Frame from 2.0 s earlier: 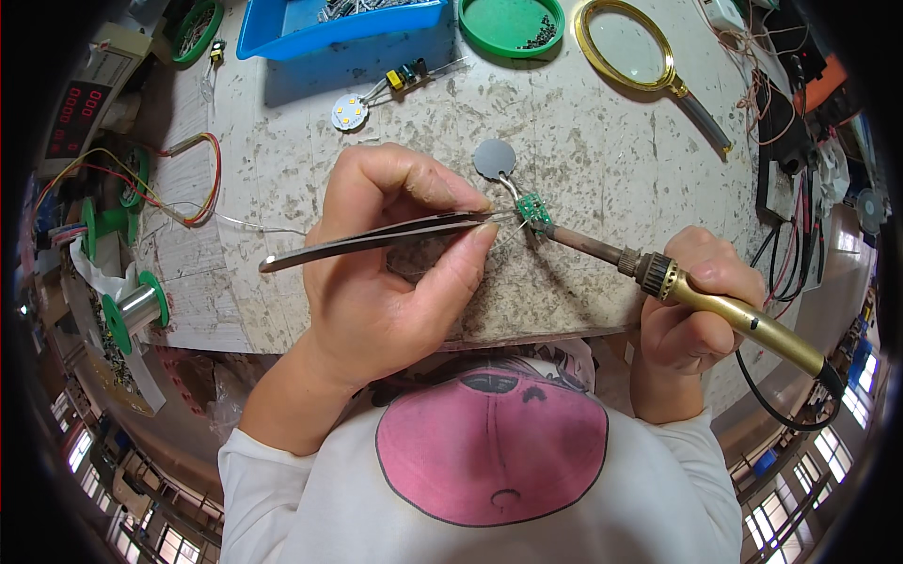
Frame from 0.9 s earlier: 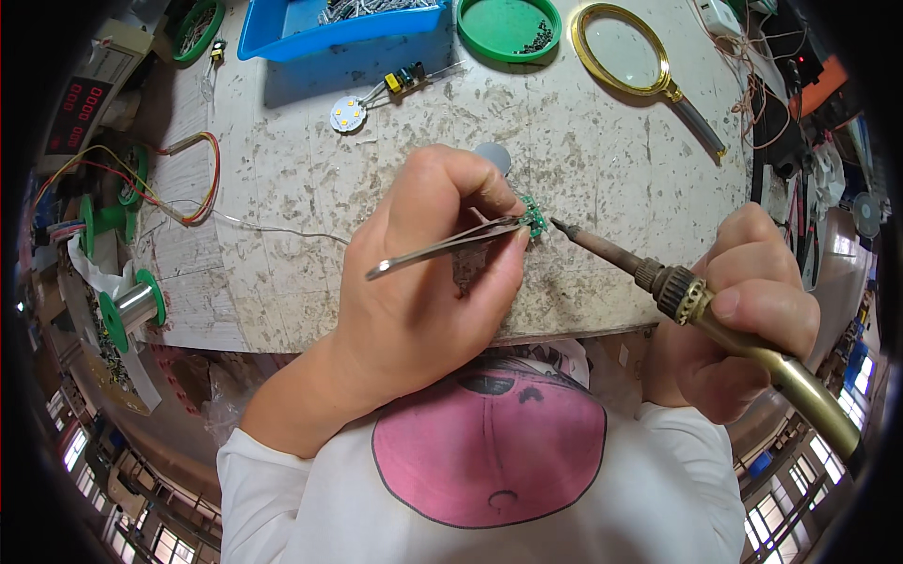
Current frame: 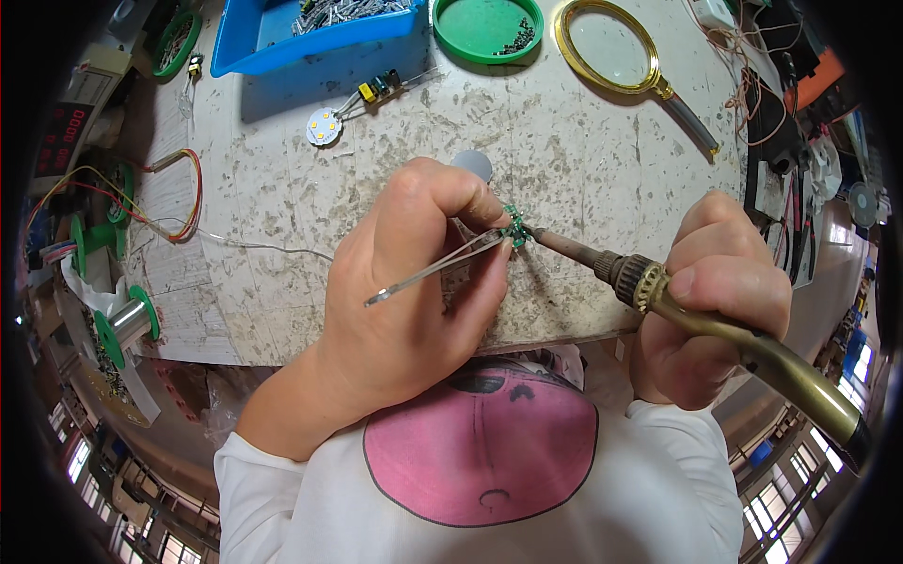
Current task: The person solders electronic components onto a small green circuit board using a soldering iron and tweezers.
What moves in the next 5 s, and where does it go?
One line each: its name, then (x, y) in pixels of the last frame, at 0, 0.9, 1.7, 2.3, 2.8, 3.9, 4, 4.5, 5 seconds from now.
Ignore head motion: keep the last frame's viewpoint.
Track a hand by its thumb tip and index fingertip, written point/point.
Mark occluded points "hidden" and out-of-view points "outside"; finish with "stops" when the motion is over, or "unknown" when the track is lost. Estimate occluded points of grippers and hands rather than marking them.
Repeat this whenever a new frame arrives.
gold-handled soldering iron: (677, 305) (671, 302) (671, 304) (673, 303) (689, 292) (696, 282) (695, 282) (690, 290) (693, 291)
metal tweezers: (440, 264) (441, 262) (444, 269) (445, 269) (439, 271) (366, 244) (384, 255) (398, 255) (400, 252)
left hand: (479, 242)/(476, 205) (477, 241)/(478, 205) (491, 248)/(488, 206) (480, 242)/(482, 206) (482, 243)/(479, 205) (464, 238)/(441, 207) (488, 243)/(469, 213) (492, 243)/(478, 216) (493, 240)/(478, 216)
right hand: (703, 420)/(672, 283) (659, 422)/(657, 275) (668, 426)/(659, 275) (671, 423)/(660, 273) (724, 400)/(684, 269) (730, 363)/(697, 258) (730, 376)/(698, 260) (717, 399)/(686, 265) (722, 393)/(688, 266)

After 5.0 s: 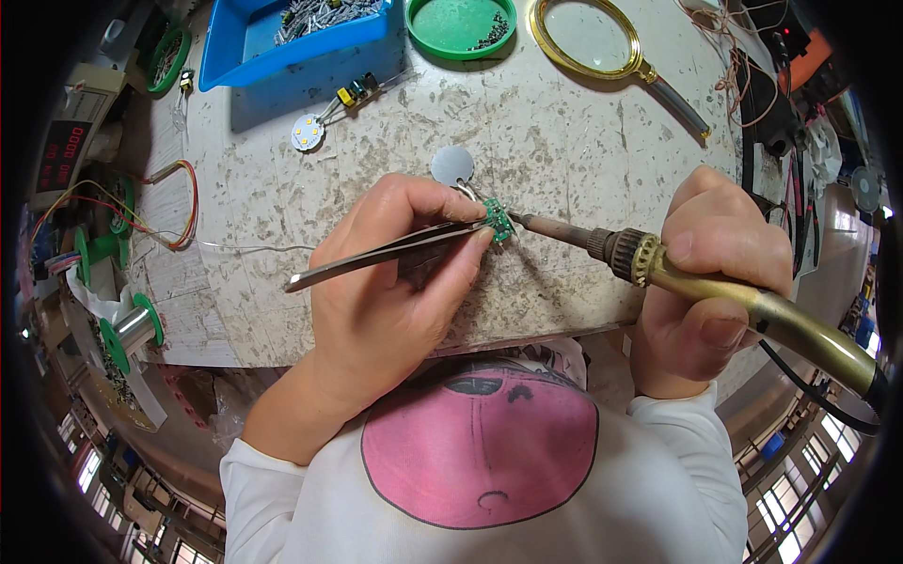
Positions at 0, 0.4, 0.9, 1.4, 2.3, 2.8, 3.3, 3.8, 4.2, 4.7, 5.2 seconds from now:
gold-handled soldering iron: (677, 275) (664, 275) (660, 276) (662, 279) (661, 277) (659, 279) (657, 279) (667, 282) (665, 282) (662, 283) (657, 279)
right hand: (712, 384)/(674, 249) (665, 408)/(649, 247) (651, 404)/(641, 247) (663, 414)/(651, 252) (655, 399)/(646, 243) (649, 410)/(645, 246) (652, 412)/(646, 249) (677, 393)/(656, 250) unknown

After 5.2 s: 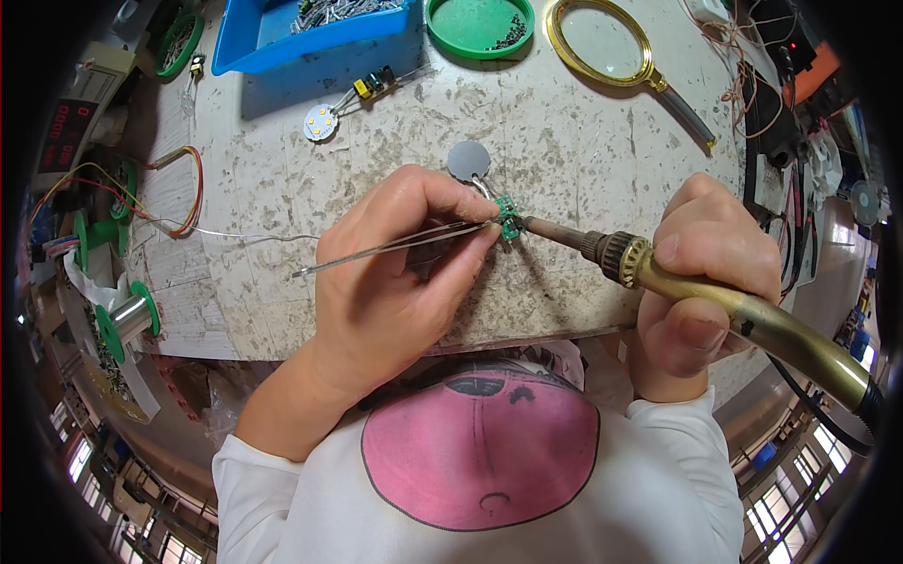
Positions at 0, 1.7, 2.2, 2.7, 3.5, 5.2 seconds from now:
right hand: (666, 398)/(653, 247) (699, 389)/(672, 249) (680, 376)/(665, 239) (705, 363)/(671, 229) (676, 376)/(666, 240) (696, 357)/(666, 227)

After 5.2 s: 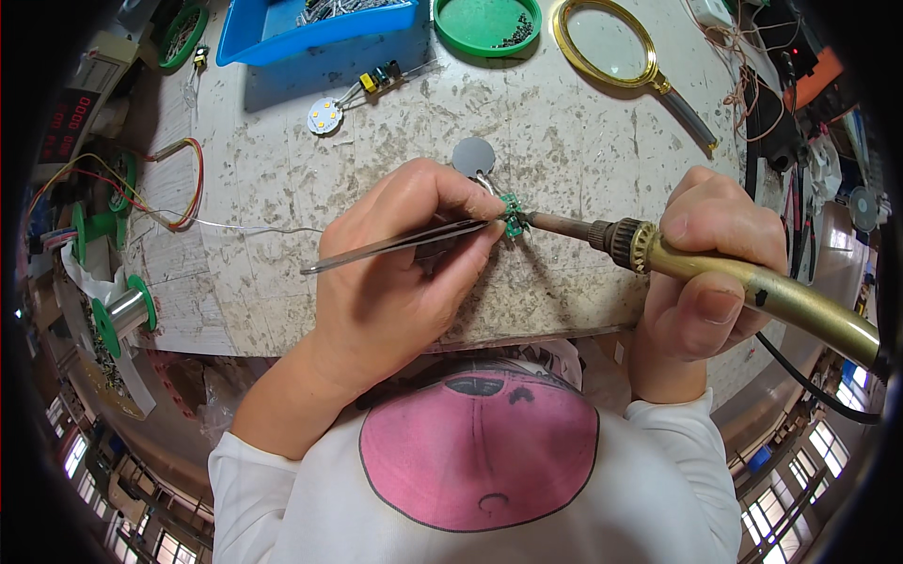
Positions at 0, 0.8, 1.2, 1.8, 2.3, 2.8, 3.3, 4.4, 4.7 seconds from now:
gold-handled soldering iron: (677, 262) (701, 248) (686, 202) (591, 166) (602, 177) (598, 174) (590, 172) (566, 201) (636, 254)
metal tweezers: (402, 243) (359, 239) (334, 182) (366, 147) stops
small green circuit board with wired disc: (514, 214) (510, 217) (510, 217) (514, 212) (512, 221) (509, 221) (506, 221) (480, 230) (478, 228)
thin silver solder wire: (271, 228) (271, 228) (271, 228) (271, 228) (271, 228) (271, 228) (256, 223) (265, 264) (268, 266)
left hand: (490, 230)/(480, 210) (468, 222)/(453, 195) (318, 187)/(315, 160) (444, 223)/(443, 185) (477, 228)/(465, 216) (453, 245)/(429, 227) (430, 250)/(410, 240) (447, 275)/(434, 274) (446, 276)/(438, 278)
right hand: (702, 353)/(670, 226) (737, 302)/(705, 200) (711, 300)/(724, 167) (513, 224)/(542, 176) (510, 231)/(554, 195) (510, 234)/(548, 194) (509, 234)/(541, 194) (513, 255)/(524, 222) (572, 318)/(608, 257)

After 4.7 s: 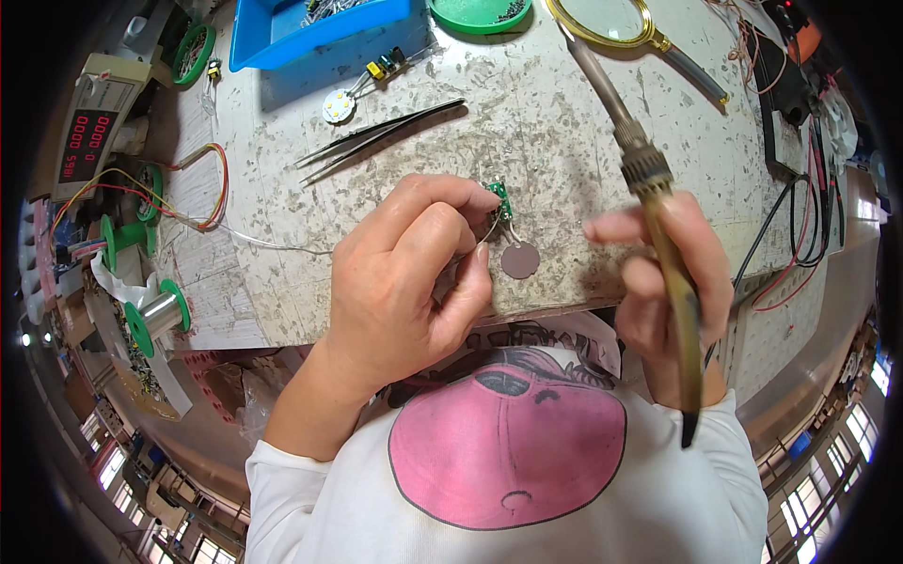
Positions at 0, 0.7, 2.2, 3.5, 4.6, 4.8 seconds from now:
gold-handled soldering iron: (655, 204) (643, 310) (619, 335) (611, 350) (499, 143) (523, 132)
thin silver solder wire: (292, 248) (290, 250) (289, 250) (290, 249) (283, 219) (281, 234)
left hand: (470, 250)/(460, 250) (473, 247)/(458, 249) (465, 241)/(461, 246) (469, 238)/(461, 243) (447, 245)/(421, 242) (454, 255)/(433, 259)
right hand: (598, 279)/(626, 209) (623, 382)/(646, 295) (579, 409)/(605, 330) (555, 423)/(597, 351) (512, 226)/(485, 190) (513, 200)/(494, 174)

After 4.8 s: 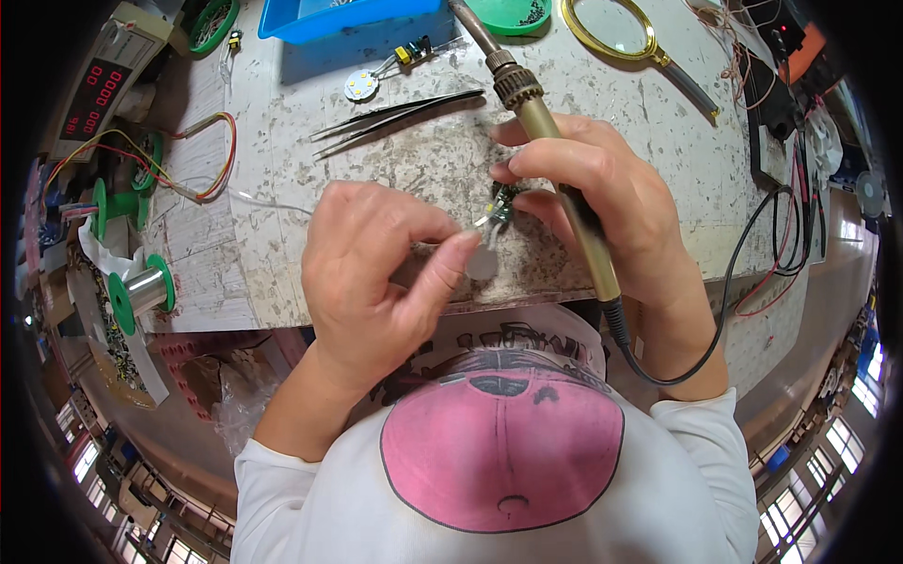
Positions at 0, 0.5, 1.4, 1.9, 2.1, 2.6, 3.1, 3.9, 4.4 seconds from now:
gold-handled soldering iron: (538, 124) (527, 125) (538, 131) (640, 255) (655, 289) (636, 252) (631, 249) (615, 286) (622, 289)
small green circuit board with wired disc: (502, 197) (485, 190) (485, 193) (494, 189) stops
thin silver solder wire: (286, 207) (287, 228) stops
left hand: (461, 238)/(443, 238) (469, 236)/(452, 241) (468, 235)/(452, 234) (465, 225)/(456, 222) (465, 224)/(456, 221) (477, 224)/(465, 224) stops
right hand: (520, 190)/(511, 157) (514, 187)/(503, 155) (521, 202)/(502, 163) (629, 385)/(663, 243) (683, 419)/(679, 267) (662, 360)/(649, 229) (654, 356)/(644, 223) (609, 409)/(637, 266) (620, 416)/(644, 272)

